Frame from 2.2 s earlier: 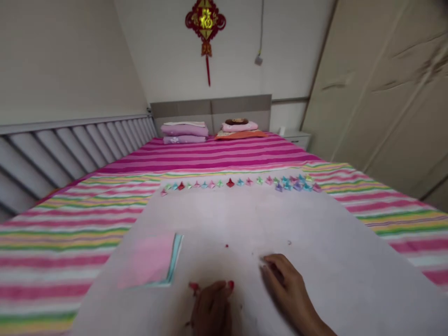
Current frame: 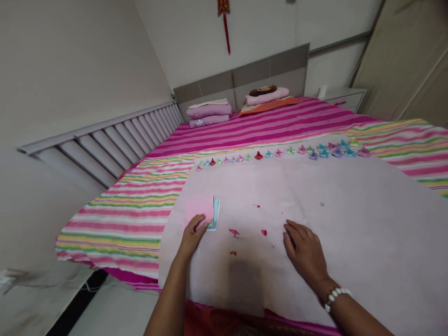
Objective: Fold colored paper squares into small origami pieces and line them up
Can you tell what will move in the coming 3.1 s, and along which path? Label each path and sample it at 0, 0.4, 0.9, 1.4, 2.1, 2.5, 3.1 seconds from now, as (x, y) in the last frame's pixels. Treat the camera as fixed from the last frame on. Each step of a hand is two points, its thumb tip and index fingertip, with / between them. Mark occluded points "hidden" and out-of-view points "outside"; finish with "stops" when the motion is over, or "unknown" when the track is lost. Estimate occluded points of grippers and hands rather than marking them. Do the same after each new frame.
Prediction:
left hand: (208, 223)/(206, 217) (206, 221)/(206, 218) (215, 218)/(205, 211) (211, 217)/(204, 213) (207, 218)/(207, 218) (205, 219)/(206, 224) (208, 228)/(209, 230)
right hand: (286, 233)/(282, 226) (286, 233)/(282, 226) (286, 233)/(283, 226) (286, 233)/(283, 225) (286, 233)/(283, 226) (286, 233)/(283, 225) (254, 225)/(253, 224)

